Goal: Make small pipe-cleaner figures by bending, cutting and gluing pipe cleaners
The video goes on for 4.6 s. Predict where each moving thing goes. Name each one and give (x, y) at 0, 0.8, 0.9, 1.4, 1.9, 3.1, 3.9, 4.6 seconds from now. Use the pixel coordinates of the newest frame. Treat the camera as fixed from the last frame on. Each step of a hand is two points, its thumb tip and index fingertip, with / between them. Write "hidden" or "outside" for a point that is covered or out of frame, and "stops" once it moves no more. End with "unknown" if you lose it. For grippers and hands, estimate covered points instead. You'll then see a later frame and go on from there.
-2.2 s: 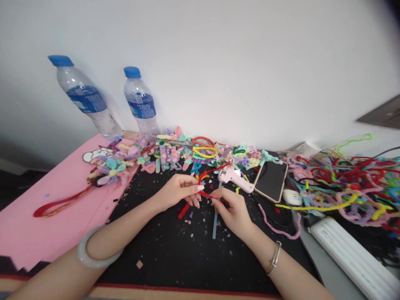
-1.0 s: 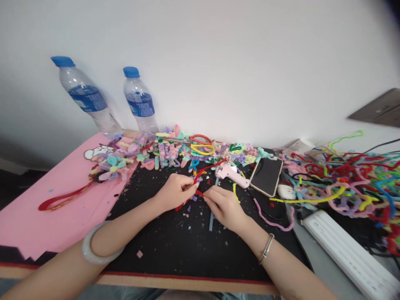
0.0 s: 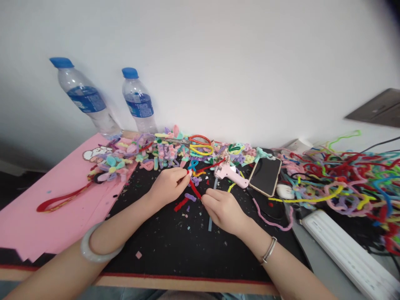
red pipe cleaner, longer piece: (193, 187) (196, 187) (196, 188) (198, 191) (197, 190) (207, 191) (204, 183) (205, 183)
left hand: (189, 174)/(181, 186) (197, 180)/(188, 193) (198, 181)/(188, 193) (198, 184)/(187, 194) (200, 183)/(190, 194) (204, 197)/(193, 204) (207, 193)/(195, 202) (207, 195)/(199, 203)
right hand: (206, 201)/(206, 210) (208, 195)/(204, 197) (208, 195)/(204, 197) (209, 194)/(205, 197) (208, 196)/(205, 198) (207, 204)/(203, 211) (203, 197)/(207, 199) (203, 196)/(205, 201)

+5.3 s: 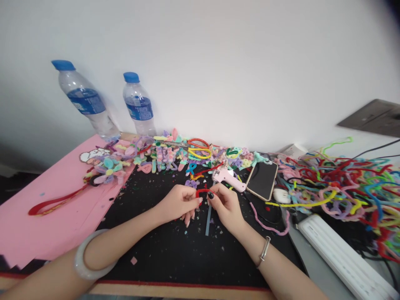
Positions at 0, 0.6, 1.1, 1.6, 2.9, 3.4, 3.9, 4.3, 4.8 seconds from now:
red pipe cleaner, longer piece: (202, 191) (204, 196) (202, 204) (206, 195) (210, 180) (198, 195) (195, 206) (194, 206) (191, 201)
short straight red pipe cleaner: (177, 212) (177, 212) (177, 212) (177, 212) (181, 214) (185, 201) stops
small purple pipe cleaner piece: hidden hidden hidden hidden (192, 207) (188, 188) (188, 188) (187, 189) hidden
left hand: (205, 200)/(194, 208) (206, 200)/(196, 210) (204, 209)/(193, 216) (204, 200)/(196, 209) (191, 206)/(190, 203) (185, 190)/(182, 192) (186, 190)/(185, 190) (185, 187)/(186, 187) (194, 195)/(188, 202)
right hand: (210, 193)/(210, 200) (209, 194)/(205, 194) (207, 199)/(211, 204) (216, 188)/(217, 196) (217, 185)/(218, 186) (208, 193)/(209, 194) (203, 201)/(205, 206) (201, 208)/(198, 209) (201, 207)/(200, 200)

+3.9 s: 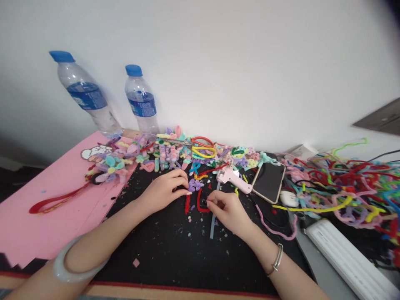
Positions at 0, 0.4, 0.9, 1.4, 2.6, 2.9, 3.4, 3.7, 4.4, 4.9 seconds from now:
red pipe cleaner, longer piece: (199, 208) (198, 208) (196, 203) (198, 198) (197, 201) (197, 201) (196, 205) stops
left hand: (189, 191)/(188, 191) (189, 188)/(190, 188) (198, 196)/(192, 204) (201, 195)/(194, 209) (198, 200)/(186, 211) (194, 202)/(183, 209) (198, 193)/(198, 192) (201, 192)/(192, 198) (186, 176)/(182, 185) (190, 185)/(194, 183)
right hand: (207, 203)/(209, 209) (205, 210)/(202, 211) (206, 209)/(205, 202) (208, 205)/(210, 214) (207, 203)/(209, 215) (206, 203)/(210, 213) (208, 201)/(215, 215) (207, 202)/(214, 216) (206, 203)/(213, 211) (205, 206)/(201, 207)

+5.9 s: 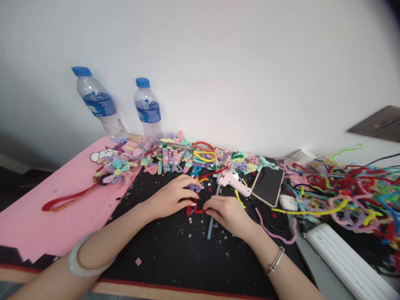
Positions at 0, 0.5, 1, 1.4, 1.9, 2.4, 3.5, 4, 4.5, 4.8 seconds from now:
left hand: (194, 202)/(200, 201) (195, 201)/(194, 199) (191, 194)/(201, 193) (197, 202)/(200, 203) (199, 203)/(194, 205) (190, 184)/(193, 187) (198, 213)/(199, 210) (198, 212)/(198, 212) (198, 206)/(201, 208) (198, 207)/(200, 212)
right hand: (207, 210)/(204, 211) (208, 209)/(204, 211) (211, 204)/(206, 204) (205, 212)/(202, 204) (208, 205)/(207, 210) (201, 214)/(200, 201) (205, 211)/(206, 210) (204, 212)/(205, 211) (206, 208)/(202, 204) (206, 208)/(203, 209)

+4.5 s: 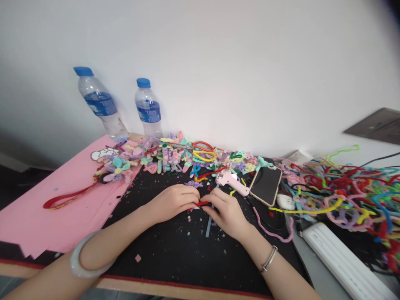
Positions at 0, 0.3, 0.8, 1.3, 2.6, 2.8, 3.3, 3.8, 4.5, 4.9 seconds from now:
left hand: (197, 205)/(200, 206) (197, 206)/(198, 210) (195, 205)/(200, 205) (196, 205)/(197, 211) (191, 197)/(194, 201) (193, 200)/(195, 203) (193, 200)/(195, 200) (187, 184)/(193, 182) (189, 182)/(193, 180) (185, 176)/(188, 177)
right hand: (205, 206)/(201, 202) (205, 206)/(202, 208) (206, 206)/(202, 207) (206, 206)/(202, 208) (207, 206)/(201, 205) (209, 204)/(202, 203) (209, 203)/(203, 202) (205, 211)/(203, 206) (203, 211)/(203, 205) (214, 196)/(209, 199)

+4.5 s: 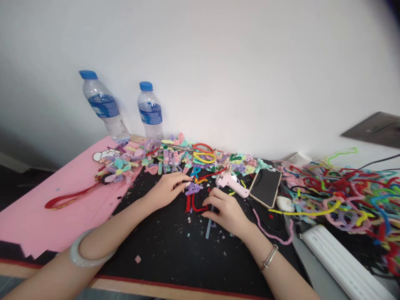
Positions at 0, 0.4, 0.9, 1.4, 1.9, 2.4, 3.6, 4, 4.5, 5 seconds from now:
thin red pipe cleaner piece: (211, 175) (211, 175) (211, 175) (211, 175) (212, 173) (206, 187) (200, 202) (201, 204) (200, 196) (205, 207)
left hand: (189, 183)/(193, 182) (185, 177)/(188, 178) (172, 164)/(176, 157) (175, 169)/(181, 163) (179, 173)/(184, 170) (199, 187)/(205, 182) (197, 190)/(191, 197) (198, 197)/(186, 199) (199, 195)/(190, 201) (205, 202)/(197, 209)
right hand: (203, 212)/(203, 206) (214, 197)/(209, 200) (213, 202)/(213, 212) (224, 191)/(219, 190) (226, 169)/(225, 170) (224, 183)/(227, 193) (211, 199)/(216, 212) (210, 201)/(212, 214) (209, 205)/(211, 215) (203, 204)/(208, 209)

